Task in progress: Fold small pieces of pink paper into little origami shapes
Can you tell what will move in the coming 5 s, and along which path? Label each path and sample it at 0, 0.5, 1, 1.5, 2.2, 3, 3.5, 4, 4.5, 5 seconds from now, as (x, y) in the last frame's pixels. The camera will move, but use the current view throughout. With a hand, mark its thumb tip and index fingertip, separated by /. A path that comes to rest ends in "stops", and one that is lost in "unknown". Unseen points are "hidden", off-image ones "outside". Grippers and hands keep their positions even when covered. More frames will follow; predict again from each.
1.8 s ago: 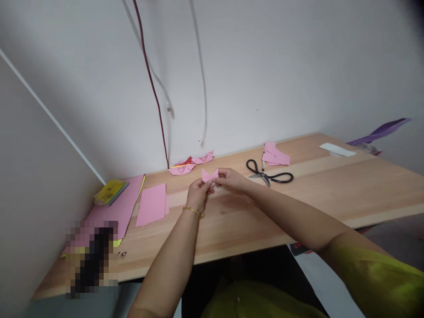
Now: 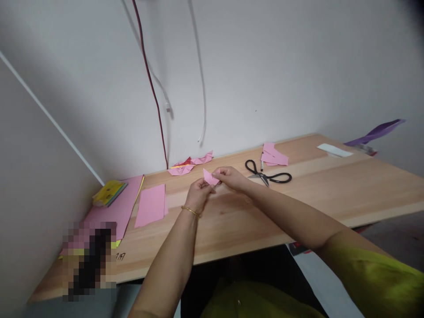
left hand: (216, 186)/(214, 183) (214, 184)/(212, 180) (213, 183)/(212, 181) (213, 183)/(212, 181) (213, 184)/(212, 184) (213, 186)/(213, 186) (210, 184)/(210, 185) stops
right hand: (213, 174)/(215, 180) (212, 181)/(212, 181) (213, 182)/(212, 181) (212, 182)/(212, 182) (213, 186)/(209, 183) (214, 186)/(211, 185) (213, 184)/(212, 185) stops

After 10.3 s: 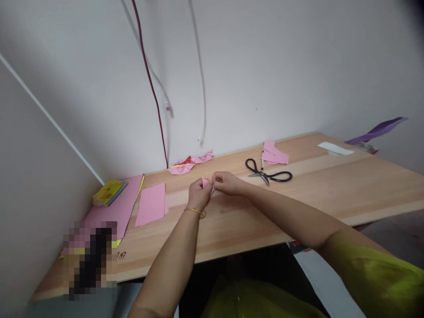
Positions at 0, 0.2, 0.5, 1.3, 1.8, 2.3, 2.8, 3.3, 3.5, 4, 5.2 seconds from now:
left hand: (211, 183)/(212, 186) (210, 182)/(210, 184) (208, 180)/(207, 182) (207, 179)/(204, 179) (209, 182)/(208, 181) (212, 183)/(212, 184) stops
right hand: (215, 184)/(215, 186) (215, 184)/(214, 185) (214, 182)/(212, 183) (212, 185)/(210, 181) (213, 178)/(213, 179) (213, 176)/(214, 178) (214, 176)/(213, 177) (213, 179)/(214, 179) (213, 180)/(214, 179) (214, 179)/(213, 177) (213, 182)/(214, 183)

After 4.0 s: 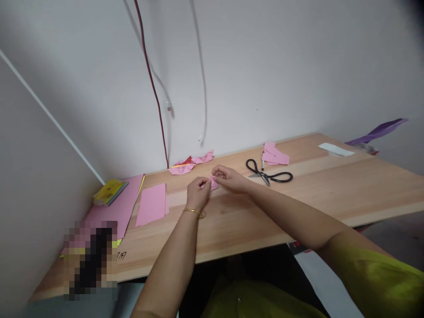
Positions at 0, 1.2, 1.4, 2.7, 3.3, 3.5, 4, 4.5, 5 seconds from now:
small folded pink origami paper: (214, 184) (213, 185) (212, 185) (208, 184) (207, 183) (208, 184) (208, 184) (208, 178) (211, 180)
right hand: (215, 180)/(214, 177) (214, 182)/(215, 184) (213, 181)/(216, 182) (214, 182)/(213, 182) (213, 178)/(212, 181) (213, 183)/(212, 185) (213, 180)/(212, 187) (213, 177)/(215, 180) (213, 179)/(213, 178)

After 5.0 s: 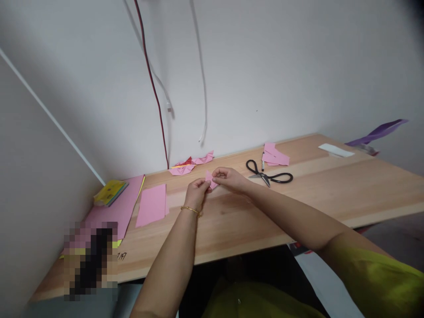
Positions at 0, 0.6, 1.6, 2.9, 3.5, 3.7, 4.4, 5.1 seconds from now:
right hand: (214, 180)/(213, 179) (214, 181)/(213, 181) (215, 180)/(215, 182) (216, 182)/(216, 184) (214, 182)/(215, 186) (213, 185)/(215, 188) (213, 186)/(213, 181) (214, 186)/(213, 185)

